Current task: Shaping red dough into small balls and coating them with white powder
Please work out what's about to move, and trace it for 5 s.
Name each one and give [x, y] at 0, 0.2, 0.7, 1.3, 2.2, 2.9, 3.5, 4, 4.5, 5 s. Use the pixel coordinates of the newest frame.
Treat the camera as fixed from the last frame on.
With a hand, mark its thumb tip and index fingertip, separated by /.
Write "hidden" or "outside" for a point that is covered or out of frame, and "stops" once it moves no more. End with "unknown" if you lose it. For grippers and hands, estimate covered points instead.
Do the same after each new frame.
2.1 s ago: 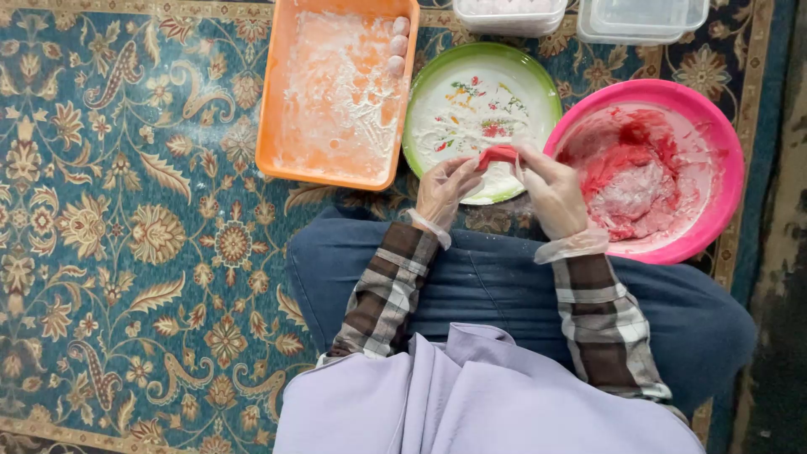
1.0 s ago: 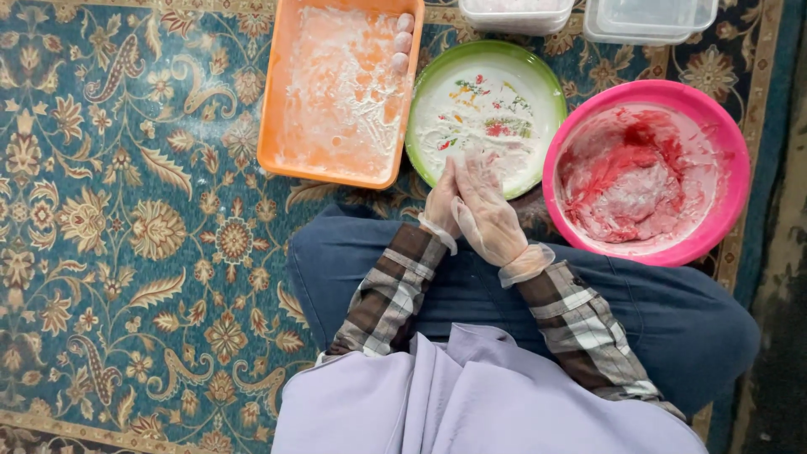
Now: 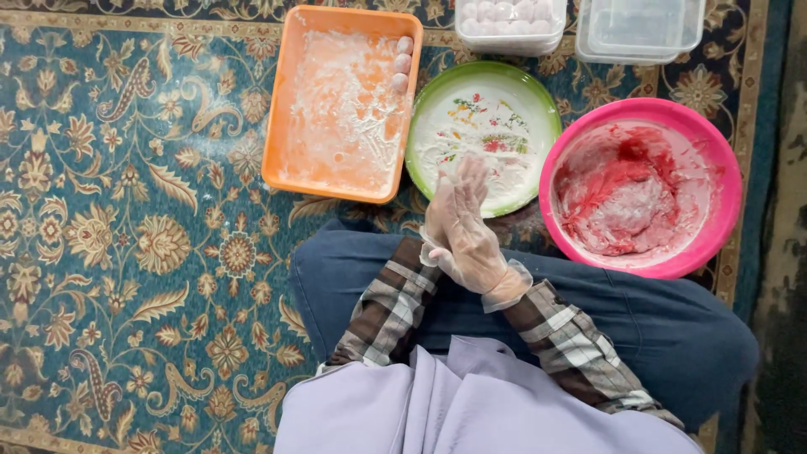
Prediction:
left hand: [445, 172]/[469, 156] [441, 173]/[460, 154] [420, 165]/[454, 148] [487, 190]/[493, 167] [430, 167]/[464, 152] [453, 171]/[495, 161] [433, 169]/[472, 156] [449, 170]/[495, 164] [438, 173]/[474, 162] [441, 171]/[478, 159]
right hand: [418, 257]/[438, 186] [442, 232]/[464, 176] [430, 253]/[447, 191] [465, 206]/[488, 154] [452, 224]/[478, 173] [457, 212]/[483, 152] [416, 279]/[441, 196] [448, 230]/[482, 164] [413, 277]/[441, 190] [452, 231]/[486, 175]

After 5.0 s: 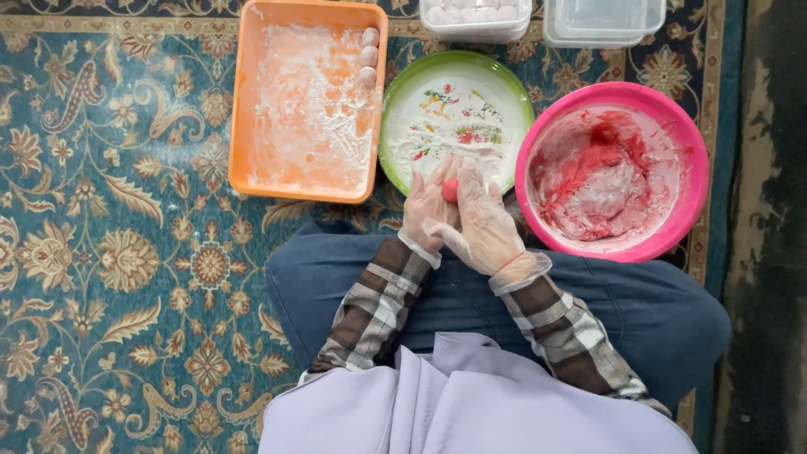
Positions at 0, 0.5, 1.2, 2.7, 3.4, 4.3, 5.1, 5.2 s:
small red dough ball: [450, 190] [429, 198] [447, 193] hidden [436, 197] hidden hidden hidden
right hand: [430, 231]/[460, 172] [407, 283]/[424, 201] [423, 242]/[456, 175] [396, 289]/[413, 196] [408, 259]/[438, 177] [413, 241]/[432, 174] [405, 275]/[420, 193] [400, 287]/[412, 201]

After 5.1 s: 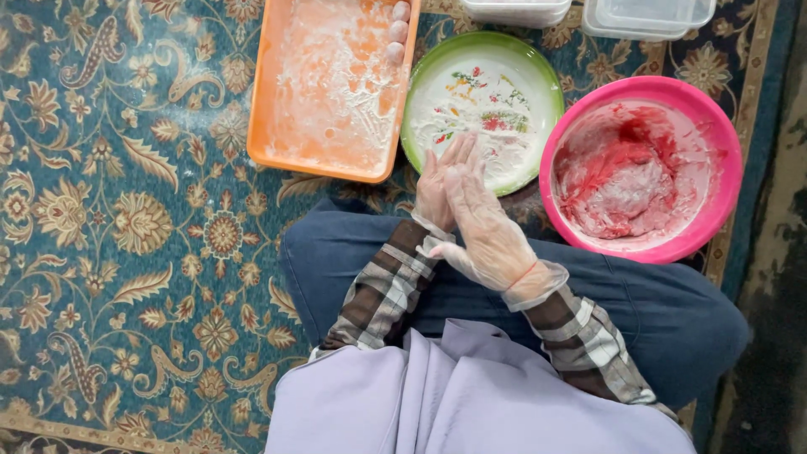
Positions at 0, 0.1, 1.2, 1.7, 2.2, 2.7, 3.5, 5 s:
small red dough ball: hidden hidden hidden [479, 178] [457, 197] hidden hidden [480, 145]
left hand: [429, 148]/[465, 133] [429, 148]/[468, 136] [434, 153]/[475, 142] [449, 154]/[496, 145] [433, 149]/[477, 139] [446, 152]/[488, 142] [443, 155]/[487, 143] [430, 148]/[435, 133]
right hand: [425, 257]/[448, 175] [419, 269]/[439, 183] [415, 269]/[443, 179] [453, 212]/[486, 151] [452, 244]/[460, 177] [439, 221]/[458, 153] [429, 231]/[446, 170] [506, 160]/[506, 157]

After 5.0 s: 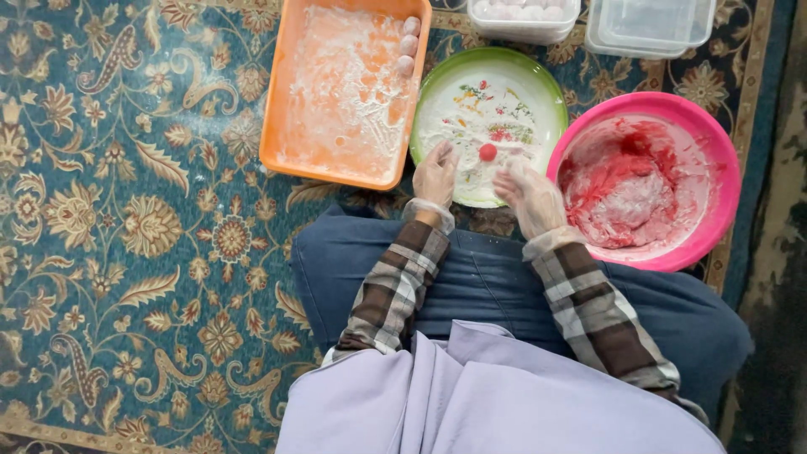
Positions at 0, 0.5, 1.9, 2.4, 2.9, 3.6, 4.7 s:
left hand: [437, 155]/[443, 141] [469, 169]/[464, 140] [441, 140]/[437, 114] [477, 149]/[483, 141] [488, 158]/[487, 145] [480, 159]/[477, 153] [466, 161]/[459, 152]
right hand: [512, 167]/[511, 164] [504, 189]/[502, 180] [493, 204]/[494, 196] stops

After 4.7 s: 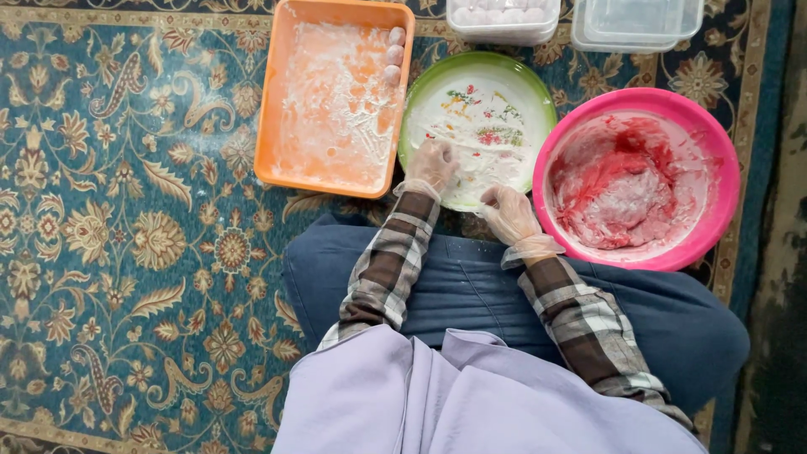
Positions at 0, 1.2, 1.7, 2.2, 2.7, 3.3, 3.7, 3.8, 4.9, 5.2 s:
small red dough ball: hidden hidden hidden hidden [456, 151] [408, 112] [388, 93] [389, 93] [391, 89] [393, 96]
left hand: [457, 166]/[450, 158] [455, 178]/[445, 170] [458, 170]/[456, 164] [471, 168]/[460, 162] [464, 162]/[460, 146] [415, 109]/[409, 102] [397, 93]/[390, 91] [399, 94]/[393, 93] [394, 85]/[387, 81] [450, 94]/[448, 91]
right hand: [483, 209]/[481, 199] [484, 209]/[482, 201] [483, 210]/[481, 202] [484, 212]/[480, 203] [482, 211]/[482, 201] [481, 209]/[482, 200] [477, 203]/[479, 195] [475, 204]/[478, 196] [473, 195]/[476, 190] [488, 176]/[484, 187]

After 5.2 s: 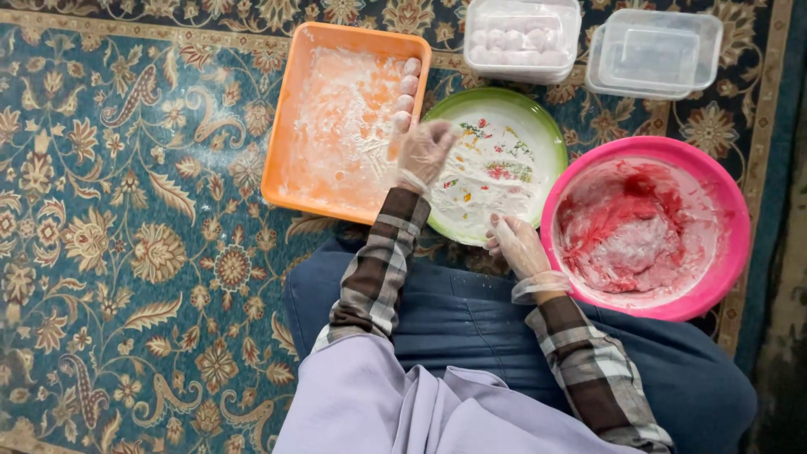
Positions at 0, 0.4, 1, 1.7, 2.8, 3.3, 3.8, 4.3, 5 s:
left hand: [460, 133]/[458, 130] [500, 225]/[496, 215] [487, 221]/[484, 220] [490, 226]/[485, 212] [602, 252]/[595, 255] [588, 256]/[582, 255] [591, 264]/[591, 266] [597, 268]/[600, 266] [618, 271]/[599, 271]
right hand: [494, 216]/[489, 225] [499, 226]/[494, 233] [494, 232]/[492, 243] [617, 232]/[610, 222] [659, 226]/[656, 221] [614, 224]/[612, 224] [653, 223]/[615, 225] [655, 214]/[615, 223] [603, 223]/[609, 211]

